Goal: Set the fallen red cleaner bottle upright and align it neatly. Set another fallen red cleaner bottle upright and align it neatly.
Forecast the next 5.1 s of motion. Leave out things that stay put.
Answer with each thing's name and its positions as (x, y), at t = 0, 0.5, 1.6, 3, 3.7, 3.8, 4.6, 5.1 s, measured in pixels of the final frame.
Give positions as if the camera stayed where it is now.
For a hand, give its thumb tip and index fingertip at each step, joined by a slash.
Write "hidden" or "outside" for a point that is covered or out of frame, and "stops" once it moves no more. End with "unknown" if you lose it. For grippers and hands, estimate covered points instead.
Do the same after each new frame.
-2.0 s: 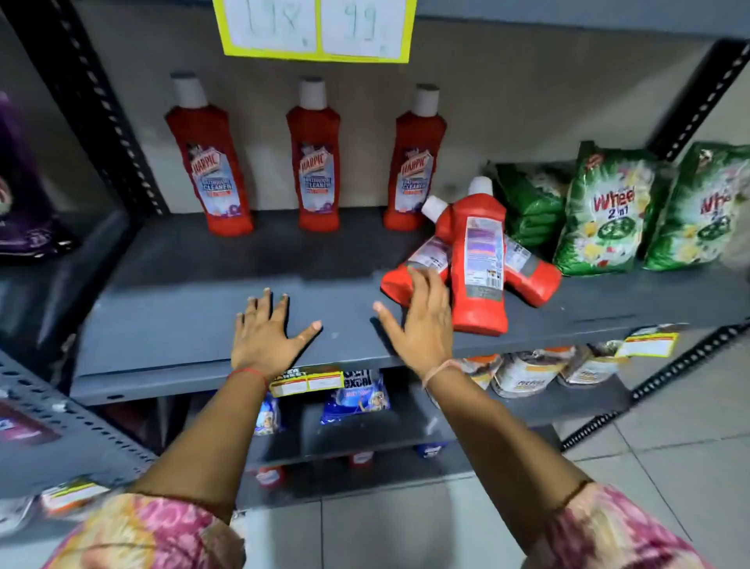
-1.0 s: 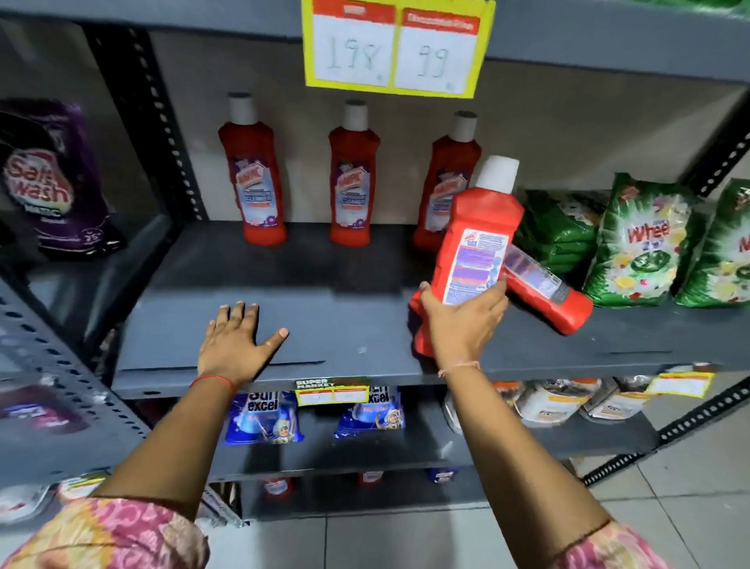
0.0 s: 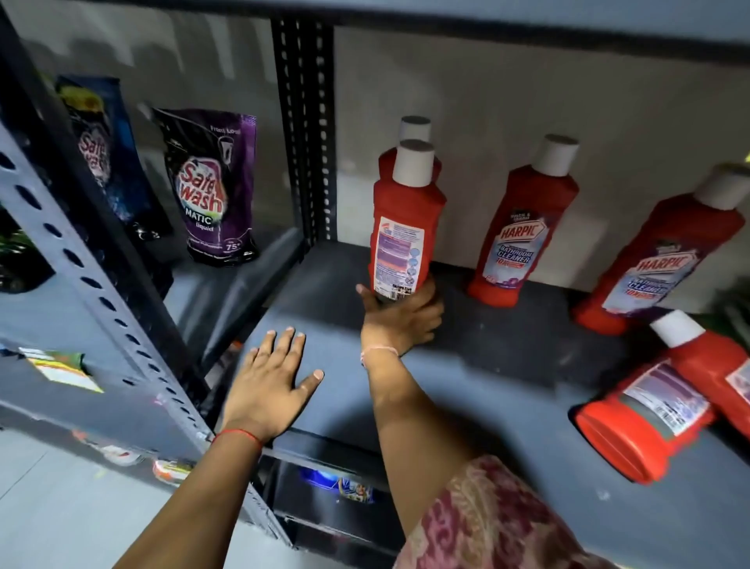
red Harpic cleaner bottle: (402, 239) (394, 233) (388, 243) stops
red Harpic cleaner bottle: (727, 373) (727, 373) (727, 373) (730, 379) (536, 265) (524, 261) (523, 267) (514, 269)
left hand: (319, 365)/(298, 325) (319, 365)/(299, 324) (317, 367)/(299, 326) (476, 421)/(454, 367) (384, 387)/(366, 344) stops
right hand: (355, 280)/(427, 282) (349, 300)/(422, 278) (389, 320)/(396, 295) (734, 442)/outside (485, 283)/(580, 294) (471, 282)/(563, 287) (471, 346)/(515, 330) (491, 351)/(507, 325)

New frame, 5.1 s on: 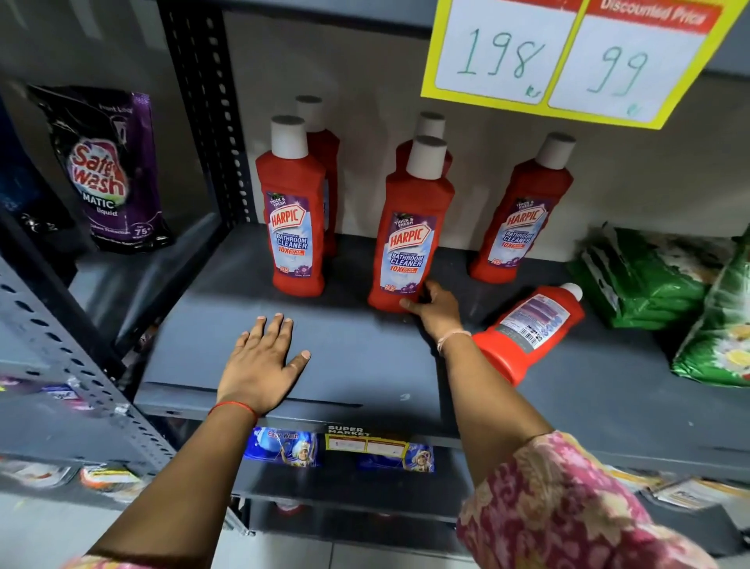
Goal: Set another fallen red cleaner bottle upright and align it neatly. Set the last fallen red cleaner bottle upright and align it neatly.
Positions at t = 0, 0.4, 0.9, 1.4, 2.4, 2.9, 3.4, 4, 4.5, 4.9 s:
red Harpic cleaner bottle: (530, 330) (527, 330) (529, 300) (542, 256) (532, 252) (536, 251) (557, 312) (562, 318) (583, 336) (583, 336)
left hand: (305, 347)/(287, 311) (319, 350)/(296, 321) (364, 350)/(335, 320) (363, 351)/(335, 319) (362, 351)/(345, 321) (361, 352)/(347, 322) (362, 354)/(347, 325) (362, 353)/(346, 325) (273, 357)/(258, 322) (274, 354)/(259, 320)
right hand: (399, 304)/(413, 282) (489, 289)/(571, 303) (495, 305)/(583, 302) (484, 295)/(575, 280) (511, 324)/(520, 304) (507, 324)/(517, 299) (533, 405)/(531, 364) (531, 413)/(555, 360) (394, 334)/(432, 291) (387, 310)/(401, 288)

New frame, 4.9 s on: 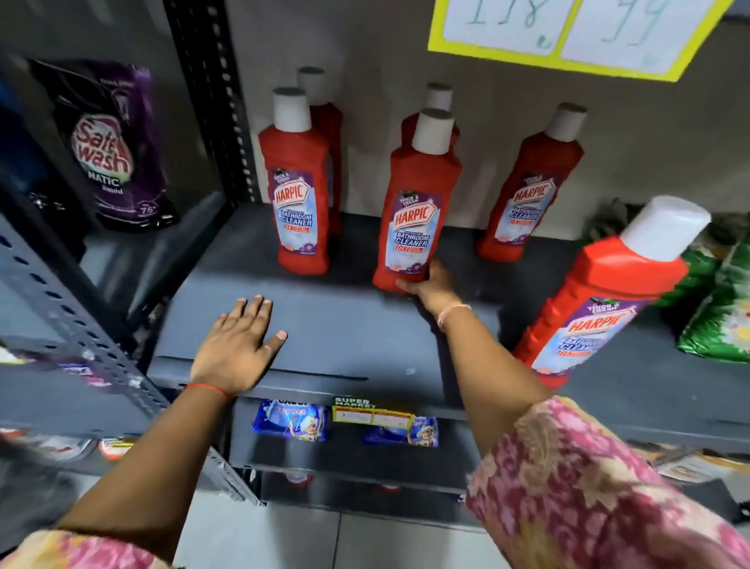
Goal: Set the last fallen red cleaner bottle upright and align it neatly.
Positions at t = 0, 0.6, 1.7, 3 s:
red Harpic cleaner bottle: (298, 190) (298, 190) (300, 188) (256, 247)
red Harpic cleaner bottle: (415, 208) (411, 267) (422, 270) (422, 270)
left hand: (281, 330)/(266, 297) (281, 330)/(265, 297) (213, 318)/(212, 298) (210, 316)/(207, 295)
right hand: (393, 287)/(406, 265) (391, 352)/(406, 318) (298, 266)/(325, 240) (267, 338)/(287, 306)

